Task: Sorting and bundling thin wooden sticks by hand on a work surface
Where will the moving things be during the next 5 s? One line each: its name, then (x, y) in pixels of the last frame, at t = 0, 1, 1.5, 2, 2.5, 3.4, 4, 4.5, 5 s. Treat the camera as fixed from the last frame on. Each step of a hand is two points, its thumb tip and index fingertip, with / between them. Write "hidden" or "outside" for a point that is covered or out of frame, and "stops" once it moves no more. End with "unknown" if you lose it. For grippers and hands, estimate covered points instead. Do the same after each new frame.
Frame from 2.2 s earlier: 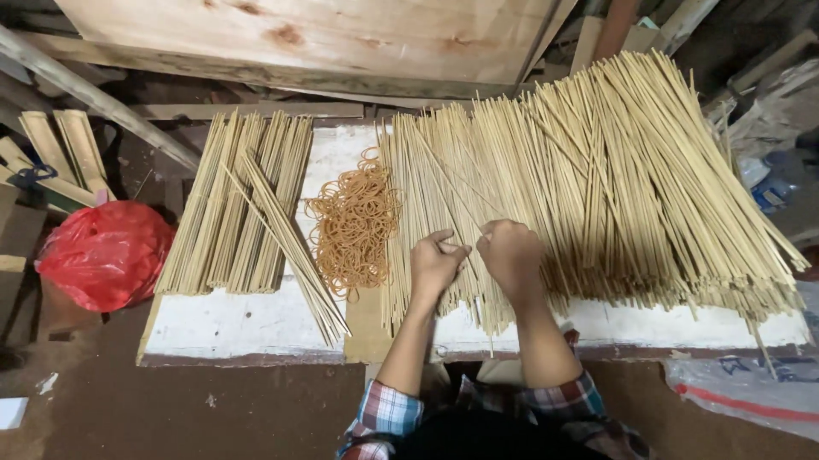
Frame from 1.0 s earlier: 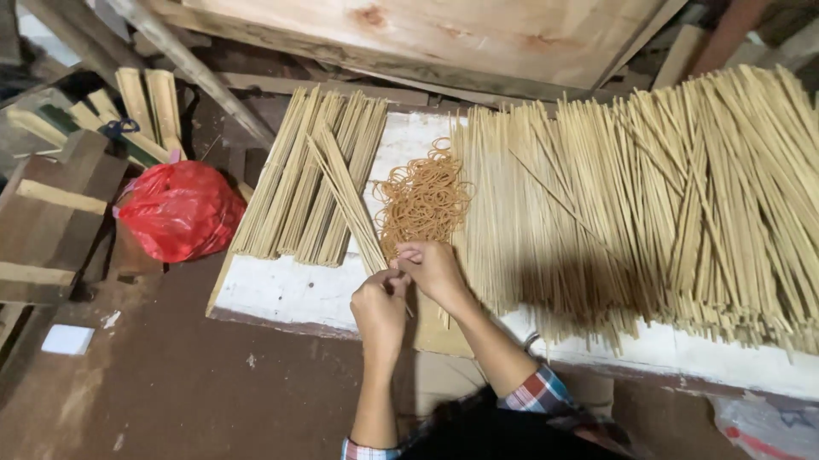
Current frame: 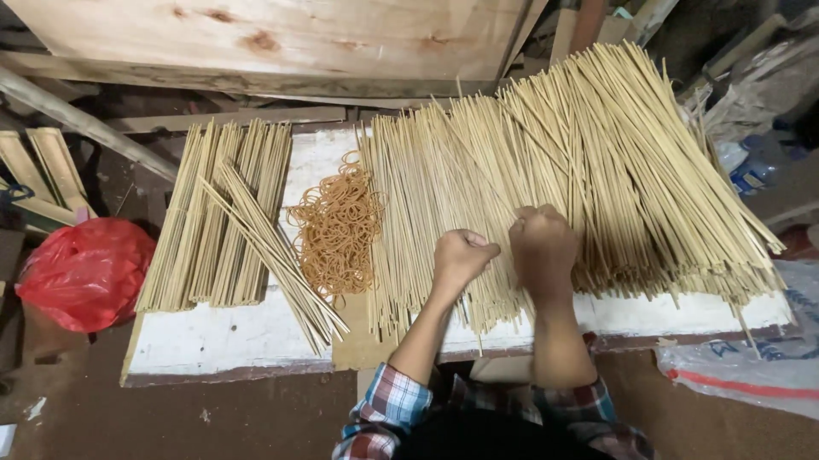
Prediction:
left hand: (494, 255)/(487, 251) (323, 317)/(322, 308) (337, 301)/(337, 300) (472, 250)/(468, 253) (462, 259)/(463, 248) (322, 300)/(308, 279) (372, 276)/(365, 266) (502, 226)/(495, 227) (496, 226)/(491, 222)
right hand: (519, 229)/(520, 222) (313, 292)/(303, 272) (325, 287)/(319, 276) (481, 249)/(481, 251) (471, 252)/(481, 246) (315, 282)/(307, 266) (373, 257)/(365, 247) (503, 238)/(511, 233) (499, 240)/(505, 233)

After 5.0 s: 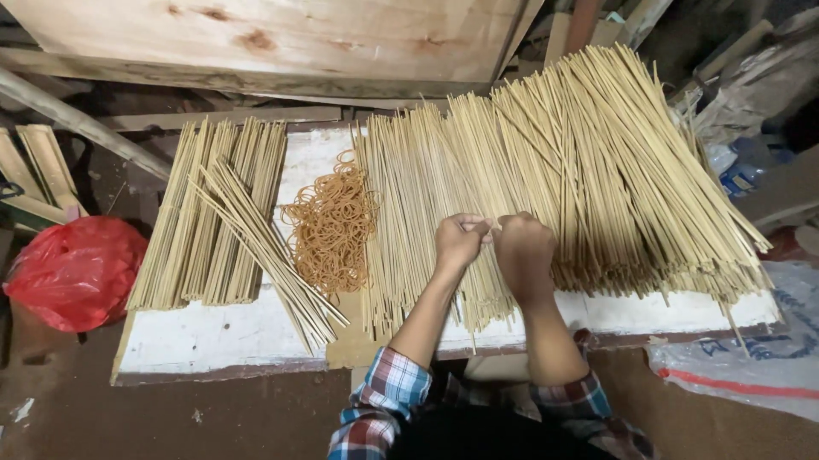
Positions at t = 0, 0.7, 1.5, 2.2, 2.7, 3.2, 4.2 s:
small bunch of thin wooden sticks: hidden hidden (410, 219) (259, 247) hidden hidden hidden
left hand: (489, 225)/(484, 221) (434, 226)/(434, 220) (420, 241)/(420, 236) (292, 282)/(284, 276) (393, 266)/(382, 267) (442, 253)/(440, 257) (310, 290)/(309, 280)
right hand: (492, 238)/(497, 232) (455, 239)/(455, 231) (429, 253)/(426, 243) (309, 316)/(296, 297) (413, 257)/(410, 252) (441, 274)/(443, 256) (317, 310)/(306, 295)

